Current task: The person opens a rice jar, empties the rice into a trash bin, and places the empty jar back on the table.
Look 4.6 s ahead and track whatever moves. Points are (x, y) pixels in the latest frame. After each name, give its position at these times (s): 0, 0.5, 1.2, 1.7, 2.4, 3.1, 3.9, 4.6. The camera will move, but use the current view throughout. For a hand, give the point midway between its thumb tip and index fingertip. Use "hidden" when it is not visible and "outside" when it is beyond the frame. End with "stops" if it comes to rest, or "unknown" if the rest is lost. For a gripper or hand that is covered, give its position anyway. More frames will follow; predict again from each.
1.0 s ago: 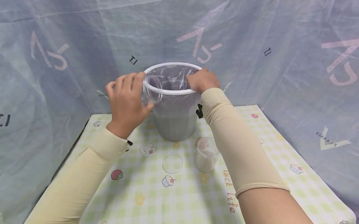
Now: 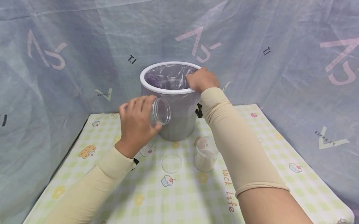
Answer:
open clear plastic jar: (155, 113) (158, 124) (161, 139) (162, 142) (162, 146) (161, 148) (158, 149) (154, 152)
left hand: (157, 110) (160, 123) (162, 137) (163, 142) (164, 145) (163, 147) (158, 144) (158, 141)

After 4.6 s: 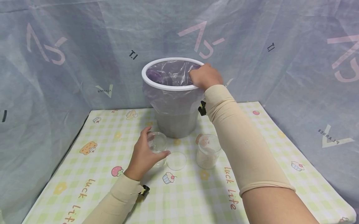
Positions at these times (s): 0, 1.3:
left hand: (160, 139) (163, 82)

